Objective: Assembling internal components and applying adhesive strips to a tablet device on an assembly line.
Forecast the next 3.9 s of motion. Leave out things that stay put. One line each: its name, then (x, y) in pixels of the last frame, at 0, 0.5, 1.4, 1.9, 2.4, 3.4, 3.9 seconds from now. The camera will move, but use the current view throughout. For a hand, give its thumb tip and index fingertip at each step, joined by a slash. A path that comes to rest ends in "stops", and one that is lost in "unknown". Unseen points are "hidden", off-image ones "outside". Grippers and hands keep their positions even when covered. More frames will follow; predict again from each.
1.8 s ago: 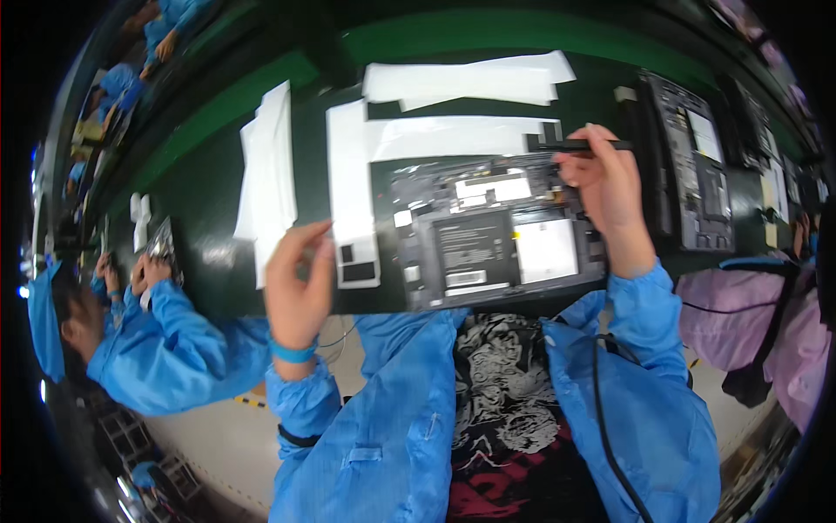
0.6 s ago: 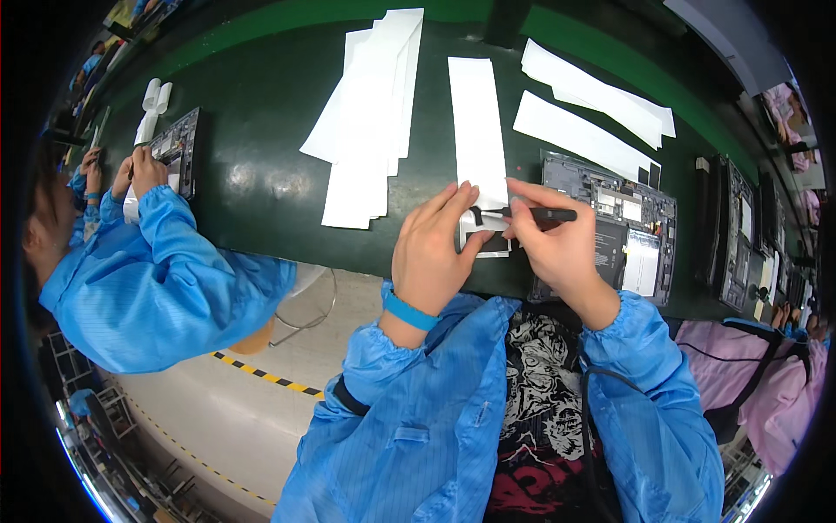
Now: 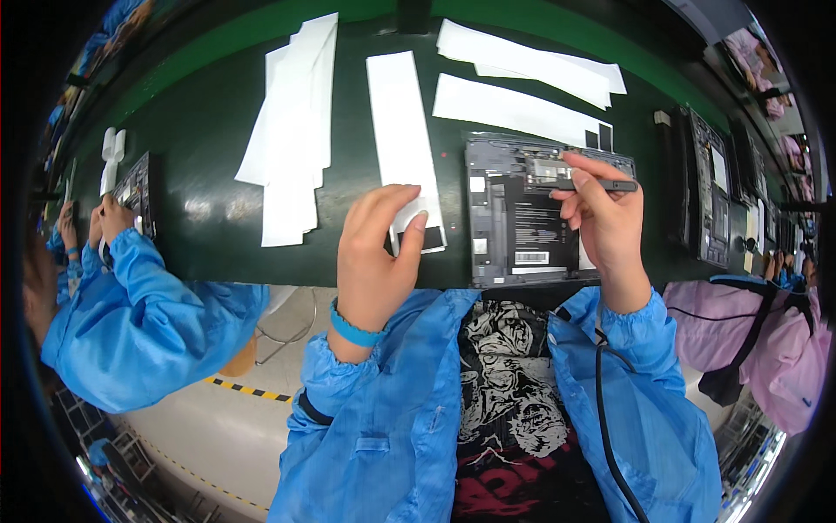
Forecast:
black tweezers: (588, 184) (584, 160) stops
small black adhesive pad: (516, 187) (531, 164) (529, 161) (529, 163) (534, 164) stops
left hand: (410, 218)/(409, 186) (501, 188)/(499, 162) (500, 190)/(497, 166) unknown
right hand: (575, 172)/(561, 156) (576, 149)/(561, 142) stops

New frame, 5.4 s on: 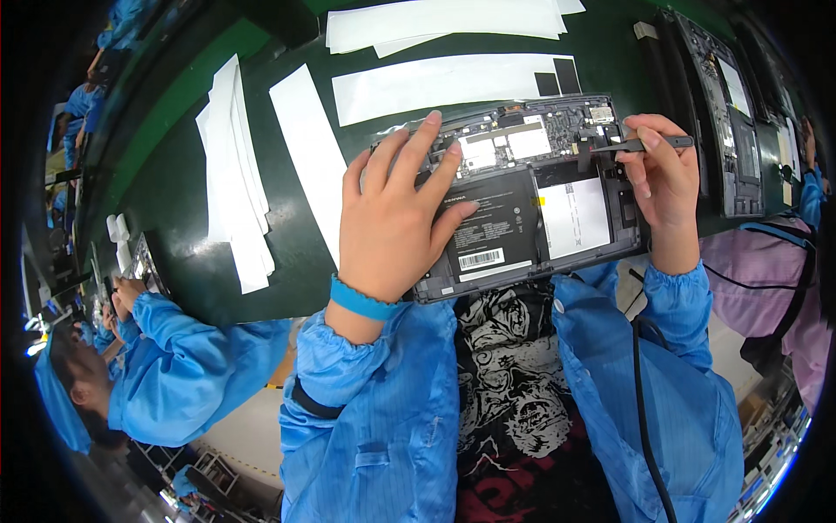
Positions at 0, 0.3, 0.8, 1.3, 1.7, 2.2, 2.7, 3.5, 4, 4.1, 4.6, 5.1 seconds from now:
black tweezers: (643, 145) (636, 143) (637, 103) (623, 105) (618, 109) (622, 110) (625, 112) (621, 112) (643, 106) (643, 111) (627, 173) (623, 155)
open tablet chassis with battery: (517, 199) (517, 199) (517, 199) (517, 199) (517, 199) (517, 199) (517, 199) (517, 199) (517, 199) (517, 199) (503, 186) (382, 185)
small black adhesive pad: (584, 156) (579, 151) (577, 117) (563, 128) (561, 134) (563, 135) (564, 134) hidden hidden hidden hidden hidden
left hand: (457, 202)/(454, 148) (464, 207)/(462, 152) (557, 200)/(541, 167) (589, 201)/(585, 152) (586, 208)/(591, 158) (586, 212)/(591, 163) (585, 210)/(591, 161) (582, 188)/(565, 128) (583, 183)/(558, 125) (584, 185)/(561, 126) (439, 256)/(389, 203) (301, 315)/(231, 261)
right hand: (646, 129)/(626, 117) (639, 128)/(618, 118) (639, 86)/(632, 71) (626, 90)/(634, 65) (617, 98)/(624, 69) (619, 96)/(625, 69) (619, 102)/(622, 78) (615, 102)/(618, 86) (634, 97)/(634, 95) (638, 99)/(634, 93) (628, 184)/(626, 165) (601, 162)/(597, 135)

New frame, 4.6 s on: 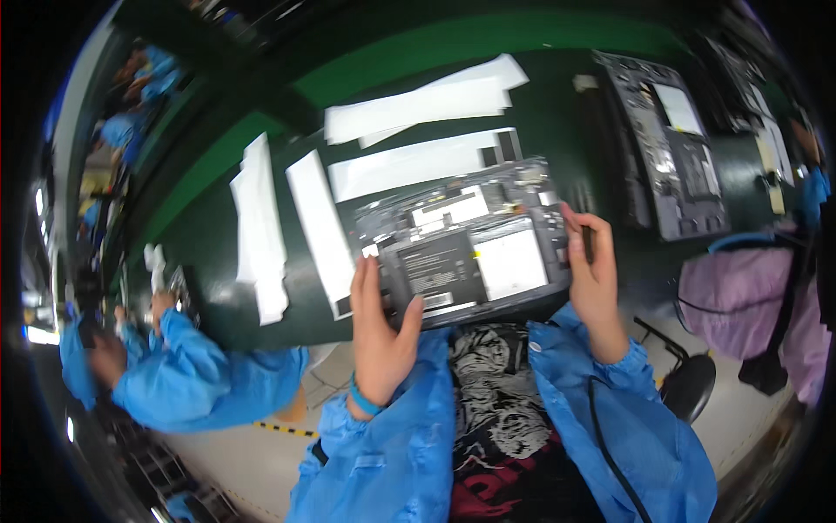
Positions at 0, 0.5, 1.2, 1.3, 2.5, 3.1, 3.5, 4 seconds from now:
black tweezers: (575, 225) (531, 207) (312, 195) (347, 182) hidden hidden hidden hidden
open tablet chassis with battery: (464, 246) (358, 242) (249, 261) stops
left hand: (409, 300)/(372, 258) (297, 322)/(257, 281) (183, 325)/(164, 309) (130, 400)/(106, 371) unknown
right hand: (576, 234)/(574, 218) (516, 216)/(509, 196) (295, 199)/(295, 195) (318, 190)/(314, 191) unknown

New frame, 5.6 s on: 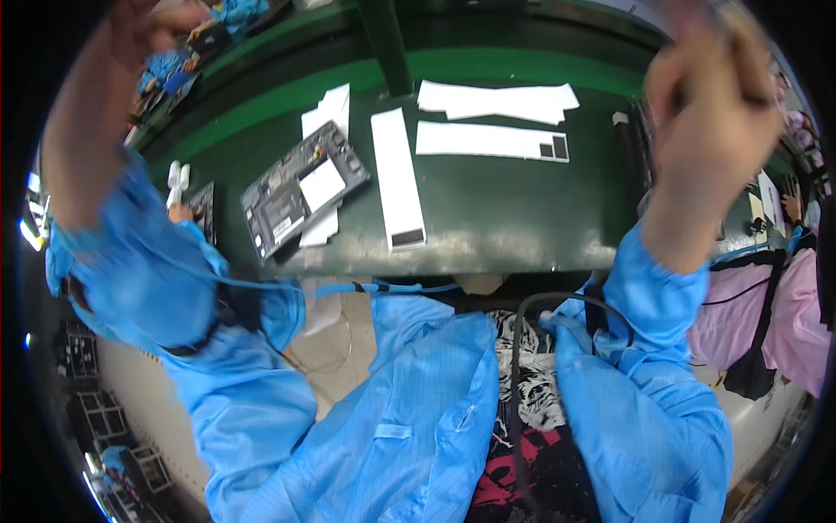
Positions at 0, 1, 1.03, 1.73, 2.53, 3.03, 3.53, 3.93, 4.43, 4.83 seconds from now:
black tweezers: hidden hidden hidden hidden (716, 229) (681, 230) (631, 232) (633, 224) (620, 223) (577, 230)
open tablet chassis with battery: (671, 156) (671, 156) (671, 156) (671, 156) (673, 166) (686, 152) (509, 231) (528, 215) (526, 220) (511, 214)
long strip full of black adhesive pads: hidden (406, 164) (403, 167) (392, 177) (382, 182) stops
left hand: (119, 54)/(158, 23) (409, 277)/(400, 253) (410, 277)/(401, 252) (397, 278)/(396, 268) (669, 200)/(641, 164) (655, 173)/(632, 125) (442, 168)/(456, 151) (480, 249)/(444, 213) (498, 285)/(463, 222) (469, 296)/(445, 247)
right hand: (674, 24)/outside (420, 232)/(408, 217) (418, 234)/(406, 218) (451, 232)/(419, 216) (708, 215)/(709, 211) (727, 230)/(726, 220) (608, 210)/(602, 200) (610, 216)/(607, 211) (607, 216)/(609, 204) (642, 203)/(632, 198)

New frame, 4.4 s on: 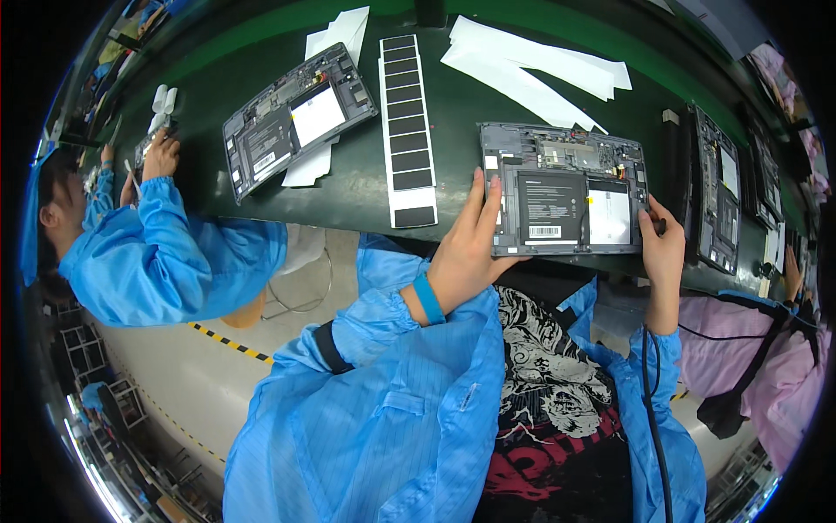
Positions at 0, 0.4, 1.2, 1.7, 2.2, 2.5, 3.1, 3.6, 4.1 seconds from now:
black tweezers: (656, 222) (614, 216) (479, 206) (483, 207) (479, 207) (478, 216) (594, 175) (593, 146) (587, 143)
small black adhesive pad: hidden hidden (433, 216) (433, 216) (433, 216) (432, 218) (532, 174) (540, 149) (535, 148)
left hand: (516, 254)/(495, 176) (484, 263)/(469, 201) (425, 227)/(426, 204) (426, 227)/(427, 206) (425, 226)/(426, 205) (427, 227)/(427, 206) (430, 231)/(429, 205) (436, 205)/(434, 194) (514, 175)/(508, 155)
right hand: (645, 210)/(650, 198) (692, 215)/(679, 204) (462, 203)/(463, 201) (464, 205)/(457, 188) (461, 204)/(460, 201) (460, 211)/(453, 196) (601, 164)/(586, 157) (591, 136)/(584, 137) (581, 135)/(575, 135)

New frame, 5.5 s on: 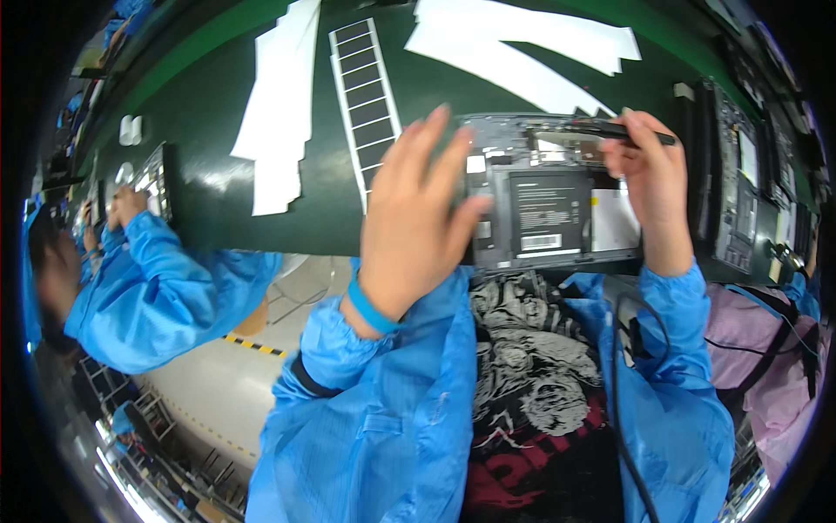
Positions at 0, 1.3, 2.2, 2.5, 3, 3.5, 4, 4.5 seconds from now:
black tweezers: (619, 132) (472, 231) (687, 160) (681, 146) (661, 149) stops
small black adhesive pad: hidden (424, 236) (627, 140) (637, 138) (608, 145) stops
left hand: (468, 201)/(464, 141) (419, 261)/(417, 226) (608, 231)/(610, 199) (625, 215)/(632, 174) (625, 231)/(635, 200) (626, 232)/(636, 201) unknown
right hand: (626, 117)/(611, 124) (447, 224)/(436, 207) (684, 146)/(689, 141) (680, 134)/(691, 126) (663, 137)/(666, 139) stops

